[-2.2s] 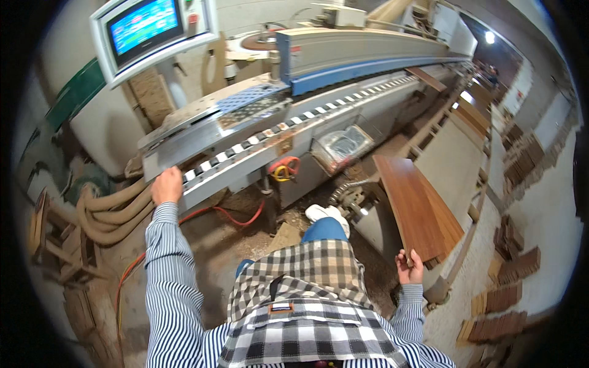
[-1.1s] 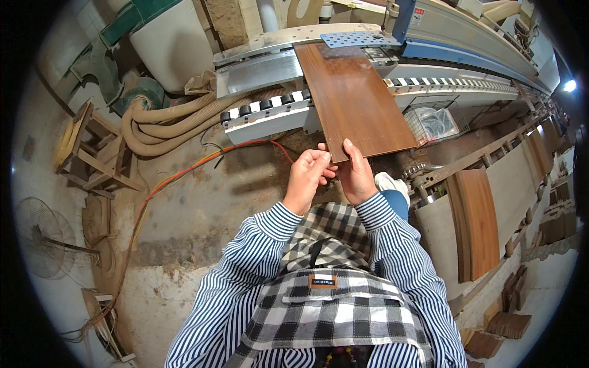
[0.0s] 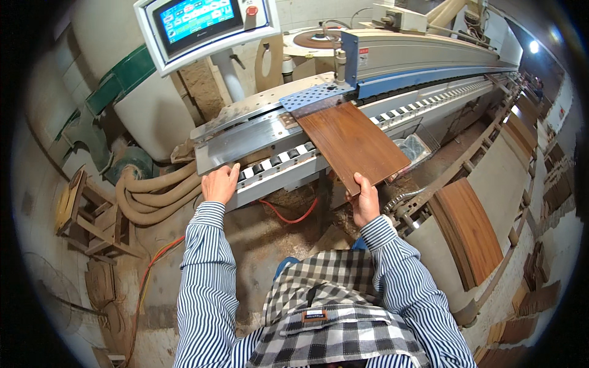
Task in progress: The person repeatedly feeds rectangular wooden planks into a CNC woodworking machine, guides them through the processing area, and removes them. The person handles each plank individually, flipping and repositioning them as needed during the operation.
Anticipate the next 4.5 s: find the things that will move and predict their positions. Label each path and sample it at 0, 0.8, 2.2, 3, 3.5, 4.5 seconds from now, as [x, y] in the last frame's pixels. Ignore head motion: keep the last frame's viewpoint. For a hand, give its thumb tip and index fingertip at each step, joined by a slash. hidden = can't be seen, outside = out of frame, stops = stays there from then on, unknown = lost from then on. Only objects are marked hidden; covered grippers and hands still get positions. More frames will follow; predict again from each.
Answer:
brown wooden plank: [351, 145] [463, 100] stops
brown wooden plank: [470, 228] [470, 228] [437, 206] [287, 166] [319, 155] [465, 101]
left hand: [237, 166]/[230, 176] [228, 159]/[220, 166] [231, 162]/[227, 172] [233, 162]/[230, 173] [232, 162]/[229, 173] [226, 161]/[221, 168]
right hand: [358, 174]/[352, 177] [464, 269]/[477, 265] [440, 264]/[436, 256] [292, 227]/[287, 222] [317, 212]/[310, 214] [417, 209]/[414, 202]

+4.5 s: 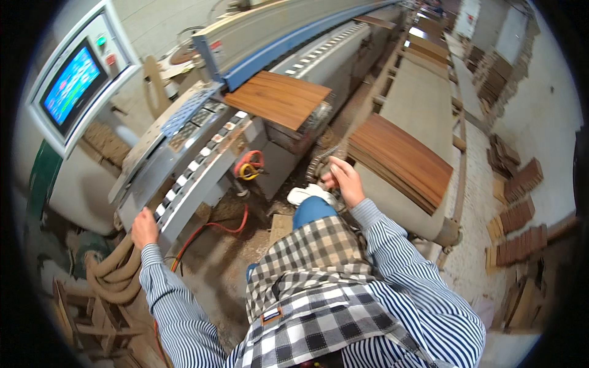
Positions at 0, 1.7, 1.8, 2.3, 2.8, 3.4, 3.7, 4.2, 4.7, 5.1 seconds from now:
brown wooden plank: [403, 158] [271, 153] [232, 166] [175, 186] [188, 170] [228, 134] [253, 114] [315, 57] stops
brown wooden plank: hidden [402, 162] [402, 162] [402, 162] [402, 162] [402, 162] [402, 162] [402, 162] [400, 158] [390, 172]
right hand: [334, 166]/[330, 160] [334, 197]/[327, 191] [286, 200]/[280, 193] [218, 232]/[213, 230] [232, 214]/[230, 218] [267, 169]/[266, 178] [297, 144]/[288, 159] [426, 207]/[441, 204] [416, 200]/[410, 201] [393, 213]/[388, 212]

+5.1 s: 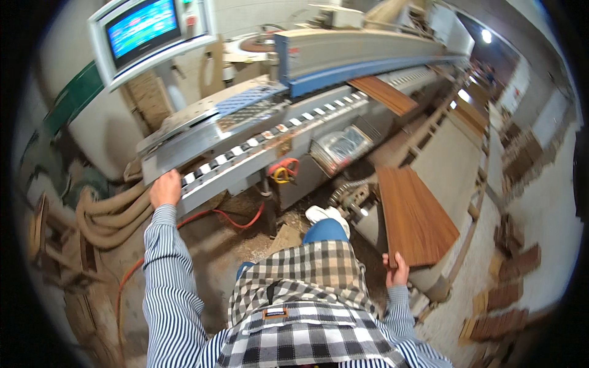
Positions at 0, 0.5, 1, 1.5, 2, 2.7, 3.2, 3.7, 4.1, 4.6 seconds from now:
brown wooden plank: [410, 216] [317, 174] [226, 166] [231, 159] [270, 142] [379, 100] stops
brown wooden plank: [444, 225] [444, 225] [444, 225] [444, 225] [444, 225] [444, 225] [426, 209] [413, 210] [388, 201] [219, 169]
right hand: [398, 255]/[393, 252] [354, 233]/[343, 224] [238, 226]/[230, 218] [243, 218]/[236, 218] [282, 191]/[275, 197] [372, 222]/[381, 212] [426, 259]/[432, 258] [401, 248]/[400, 246] [393, 253]/[394, 243] [285, 213]/[281, 201]

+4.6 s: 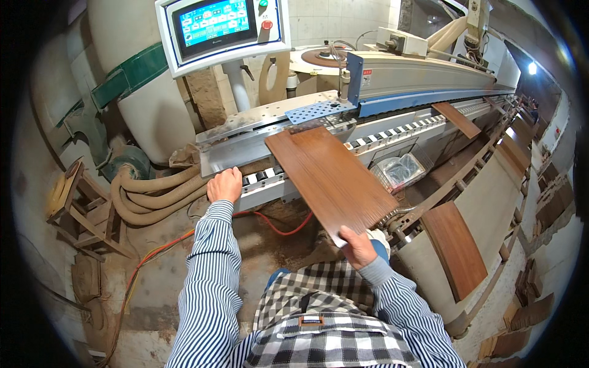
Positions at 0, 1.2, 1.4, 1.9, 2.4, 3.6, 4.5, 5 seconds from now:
brown wooden plank: [329, 181] [357, 156] [373, 151] [474, 109] stops
brown wooden plank: [456, 248] [456, 248] [456, 248] [456, 248] [457, 247] [433, 221] [306, 168] [336, 160]
right hand: [343, 228]/[340, 217] [341, 209]/[334, 215] [361, 200]/[352, 209] [411, 234]/[410, 228] [455, 297]/[462, 300] [434, 279]/[430, 270] [297, 231]/[292, 227] [324, 218]/[317, 222]

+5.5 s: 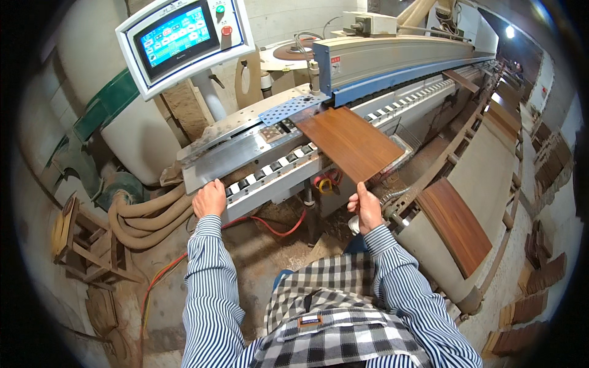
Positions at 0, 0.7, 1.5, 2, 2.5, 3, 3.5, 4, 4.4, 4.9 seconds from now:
brown wooden plank: [348, 143] [429, 91] [429, 91] [429, 91] [429, 91] [429, 91] [429, 91] [429, 91] hidden hidden
brown wooden plank: [455, 225] [455, 225] [442, 218] [378, 180] [277, 180] [278, 174] [316, 156] [429, 107] stops
right hand: [361, 183]/[352, 198] [458, 275]/[470, 274] [444, 259]/[440, 253] [407, 246]/[401, 229] [292, 234]/[281, 221] [282, 235]/[275, 228] [325, 204]/[319, 205] [384, 186]/[372, 190] [456, 273]/[470, 274] [451, 271]/[446, 272]

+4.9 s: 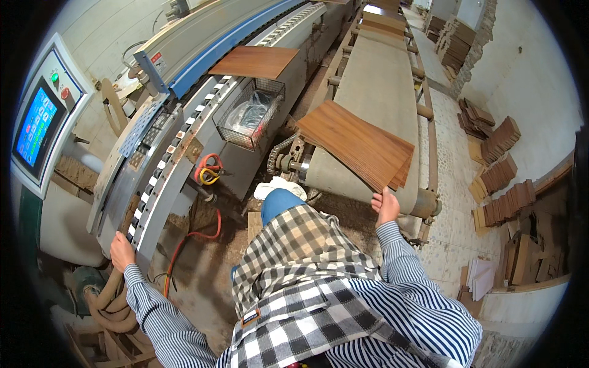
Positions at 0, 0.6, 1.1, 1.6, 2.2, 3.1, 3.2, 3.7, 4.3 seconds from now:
brown wooden plank: [355, 144] [348, 152] [212, 163] [158, 190] [172, 173] [221, 98] stops
brown wooden plank: [401, 175] [401, 175] [401, 175] [401, 175] [401, 175] [401, 175] [401, 175] [401, 175] [340, 172]
right hand: [385, 188]/[382, 191] [372, 195]/[366, 192] [264, 197]/[256, 189] [186, 244]/[179, 240] [198, 222]/[195, 223] [297, 177]/[295, 172] [353, 195]/[362, 182] [383, 194]/[379, 195] [371, 212]/[363, 211]

